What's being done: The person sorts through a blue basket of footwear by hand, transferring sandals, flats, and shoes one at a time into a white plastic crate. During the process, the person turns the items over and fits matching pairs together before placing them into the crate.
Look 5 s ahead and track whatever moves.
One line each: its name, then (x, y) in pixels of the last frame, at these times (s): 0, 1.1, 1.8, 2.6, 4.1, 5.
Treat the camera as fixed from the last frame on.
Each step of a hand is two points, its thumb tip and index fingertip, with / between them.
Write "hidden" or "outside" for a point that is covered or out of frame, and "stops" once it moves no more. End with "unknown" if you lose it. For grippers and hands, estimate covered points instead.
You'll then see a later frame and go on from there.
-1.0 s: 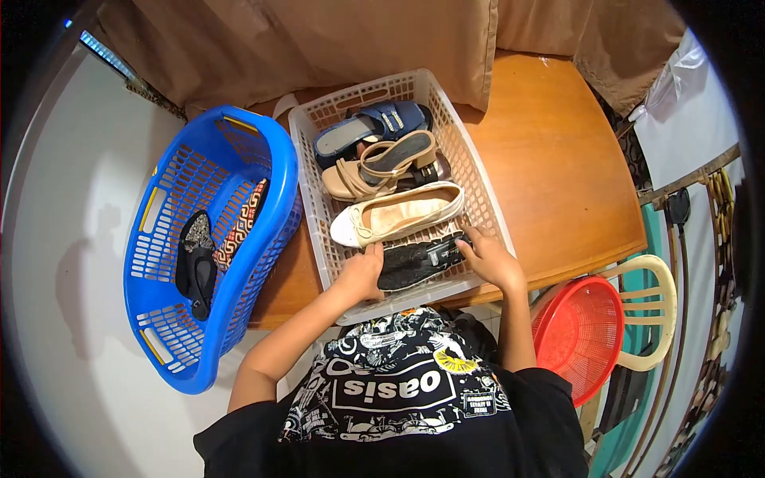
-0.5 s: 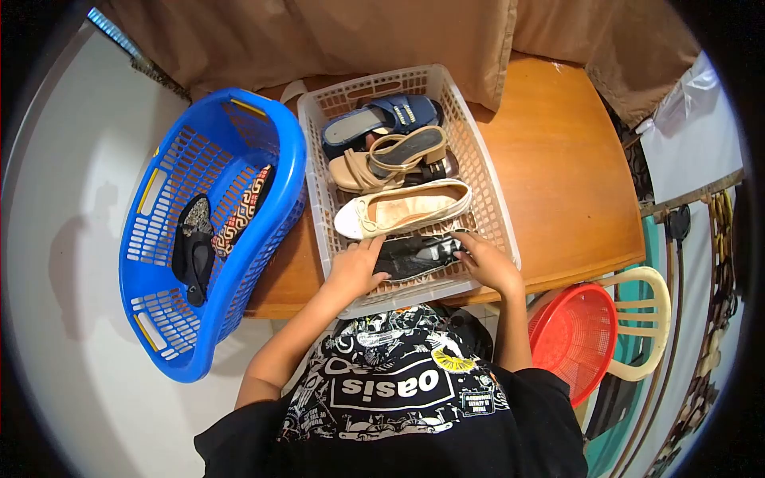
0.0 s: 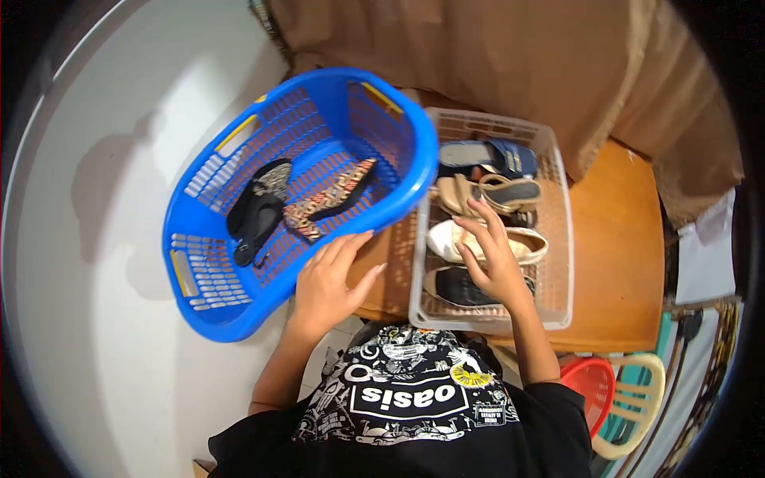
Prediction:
black loafer with gold patterned toe: (257, 194) (255, 193) (250, 194) (278, 117) (493, 290) (485, 285)
left hand: (377, 267)/(367, 237) (240, 220)/(229, 208) (224, 202)/(222, 200) (264, 179)/(258, 151) (469, 300)/(461, 258) (471, 301)/(462, 269)
right hand: (463, 248)/(460, 221) (278, 236)/(266, 213) (283, 237)/(274, 215) (324, 224)/(335, 187) (557, 293)/(550, 279) (540, 283)/(539, 275)

